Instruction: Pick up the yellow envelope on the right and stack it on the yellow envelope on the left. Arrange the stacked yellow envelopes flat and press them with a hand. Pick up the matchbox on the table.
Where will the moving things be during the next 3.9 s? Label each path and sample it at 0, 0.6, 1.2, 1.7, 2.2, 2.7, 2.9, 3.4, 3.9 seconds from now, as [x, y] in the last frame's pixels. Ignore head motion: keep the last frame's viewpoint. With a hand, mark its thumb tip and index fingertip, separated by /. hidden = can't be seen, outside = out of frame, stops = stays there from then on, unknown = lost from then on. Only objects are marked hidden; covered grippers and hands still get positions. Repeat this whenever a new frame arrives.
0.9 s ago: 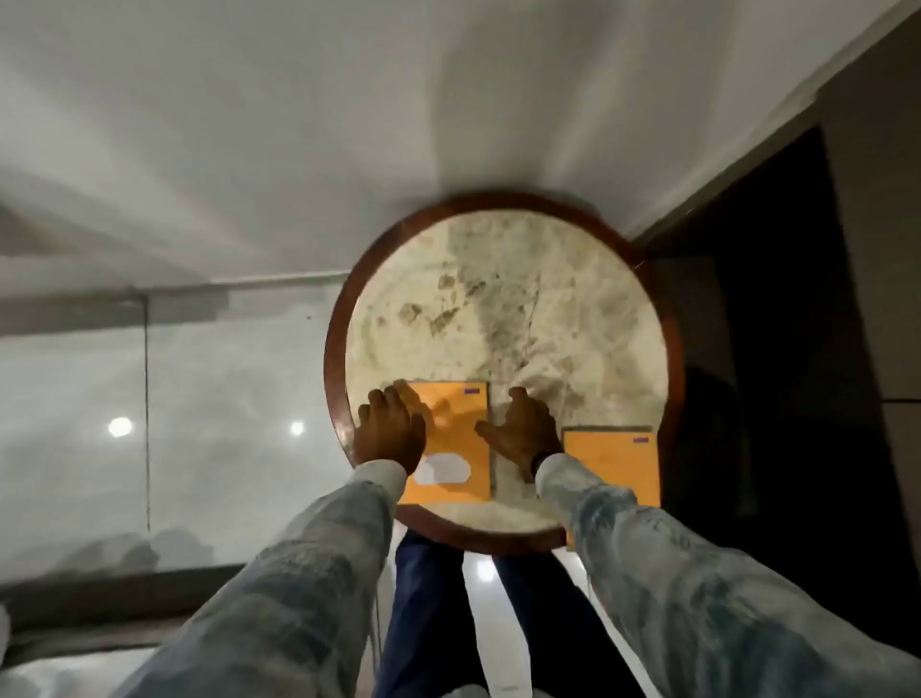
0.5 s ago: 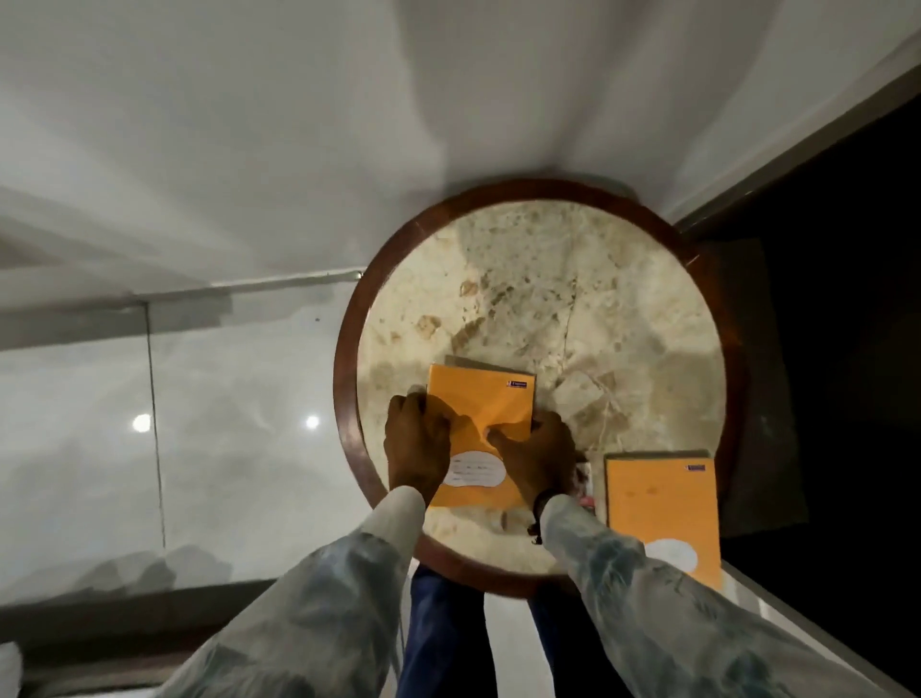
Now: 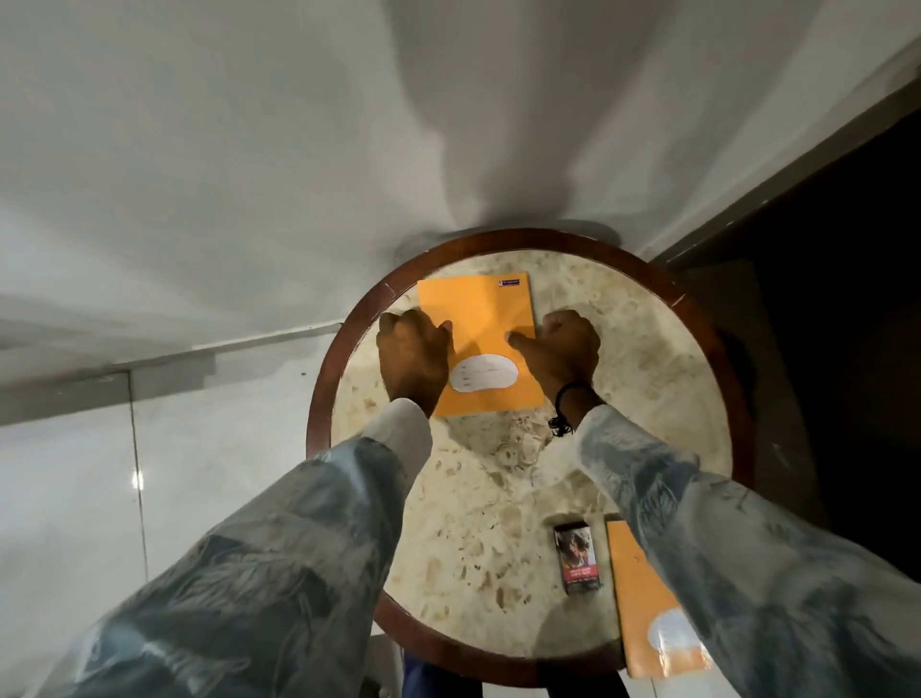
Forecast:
yellow envelope with white label: [482, 344] [474, 340] [474, 340] [485, 320] [498, 295] hidden hidden hidden hidden
yellow envelope with white label: [655, 597] [691, 602] [630, 448] [478, 343] [493, 305] [474, 327] stops
small red and black matchbox: [577, 557] [577, 557] [577, 557] [577, 557] [577, 557] [577, 557] [577, 557] [576, 552] [586, 328]
left hand: [447, 320]/[430, 333] [651, 613]/[622, 593] [579, 439]/[550, 435] [459, 340]/[423, 339] [458, 320]/[431, 283] [458, 347]/[424, 327] [456, 358]/[403, 329] [506, 354]/[470, 307] [501, 354]/[470, 305]
right hand: [506, 336]/[536, 332] [699, 605]/[736, 578] [656, 459]/[666, 451] [520, 365]/[536, 365] [512, 309]/[542, 286] [497, 322]/[514, 308] [507, 328]/[525, 316] [554, 553]/[591, 502] [566, 333]/[598, 304]

